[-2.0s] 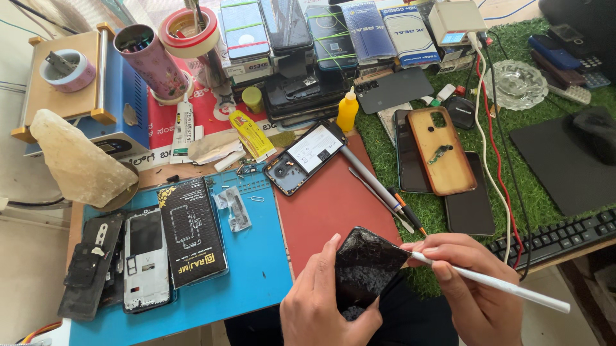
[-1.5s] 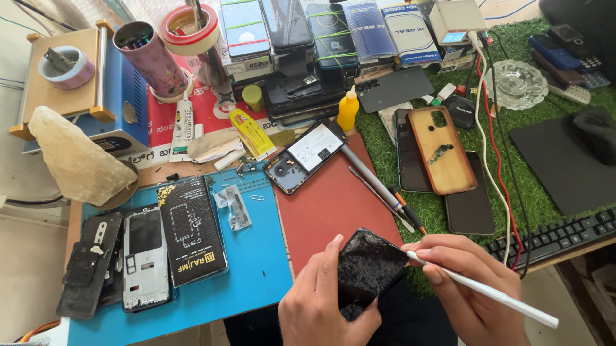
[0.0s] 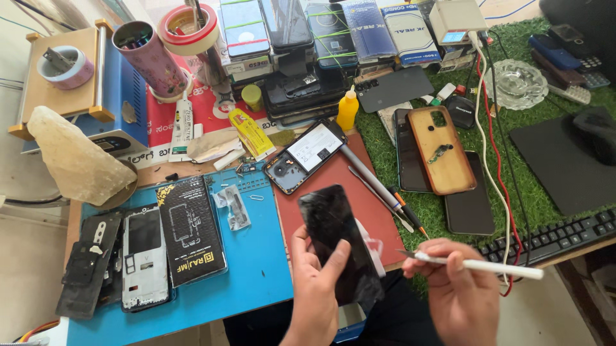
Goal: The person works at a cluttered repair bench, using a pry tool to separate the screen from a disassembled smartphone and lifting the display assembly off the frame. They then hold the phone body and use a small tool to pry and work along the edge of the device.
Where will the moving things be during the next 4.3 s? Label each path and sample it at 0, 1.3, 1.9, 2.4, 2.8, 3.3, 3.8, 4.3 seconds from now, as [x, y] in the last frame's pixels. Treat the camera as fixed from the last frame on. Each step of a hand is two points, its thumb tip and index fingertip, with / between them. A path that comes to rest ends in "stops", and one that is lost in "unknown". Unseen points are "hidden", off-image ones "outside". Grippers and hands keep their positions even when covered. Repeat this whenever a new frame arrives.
black smartphone with cracked screen: [339, 245] [324, 237] [345, 235] [358, 231] [366, 241] [379, 249] [381, 250] [388, 251]
white-handled craft knife: [472, 263] [443, 302] [408, 280] [396, 282] [408, 285] [500, 277] [479, 284] [491, 292]
left hand: [345, 245]/[322, 223] [326, 242]/[297, 220] [359, 259]/[321, 225] [376, 260]/[325, 214] [383, 253]/[334, 209] [389, 266]/[367, 219] [392, 267]/[371, 221] [394, 266]/[378, 222]
right hand: [460, 258]/[433, 252] [414, 280]/[406, 265] [377, 268]/[387, 258] [367, 260]/[383, 252] [380, 270]/[388, 253] [474, 268]/[470, 247] [451, 278]/[449, 259] [456, 277]/[452, 255]

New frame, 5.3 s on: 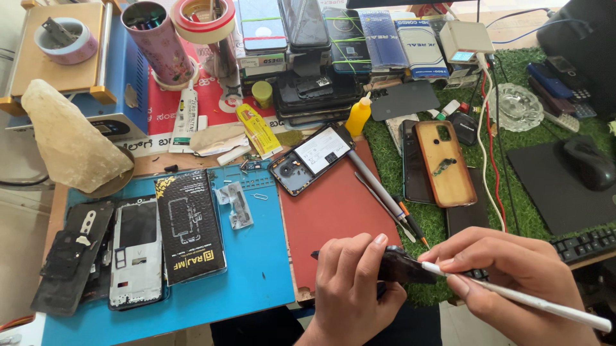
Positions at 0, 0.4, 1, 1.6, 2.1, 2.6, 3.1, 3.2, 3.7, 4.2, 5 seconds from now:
black smartphone with cracked screen: [389, 265] [387, 272] [384, 284] [383, 287] [381, 290] [378, 279] [377, 279] [376, 277] [374, 273] [374, 262] [375, 260]
white-handled craft knife: [510, 293] [504, 285] [500, 292] [496, 297] [487, 320] [423, 321] [455, 325] [458, 321] [444, 325] [418, 313] [417, 324]
left hand: [389, 276]/[379, 237] [389, 282]/[379, 245] [395, 290]/[373, 276] [396, 289]/[368, 279] [398, 288]/[362, 276] [398, 269]/[359, 265] [413, 278]/[358, 257] [408, 276]/[359, 257] [409, 270]/[355, 258] [407, 261]/[351, 256] [406, 259]/[351, 254]
right hand: [458, 281]/[453, 270] [461, 286]/[450, 280] [457, 298]/[449, 291] [446, 302]/[442, 297] [433, 309]/[427, 298] [406, 311]/[412, 303] [424, 312]/[426, 299] [432, 311]/[429, 296] [417, 305]/[423, 293] [403, 302]/[406, 292] [397, 301]/[404, 296]

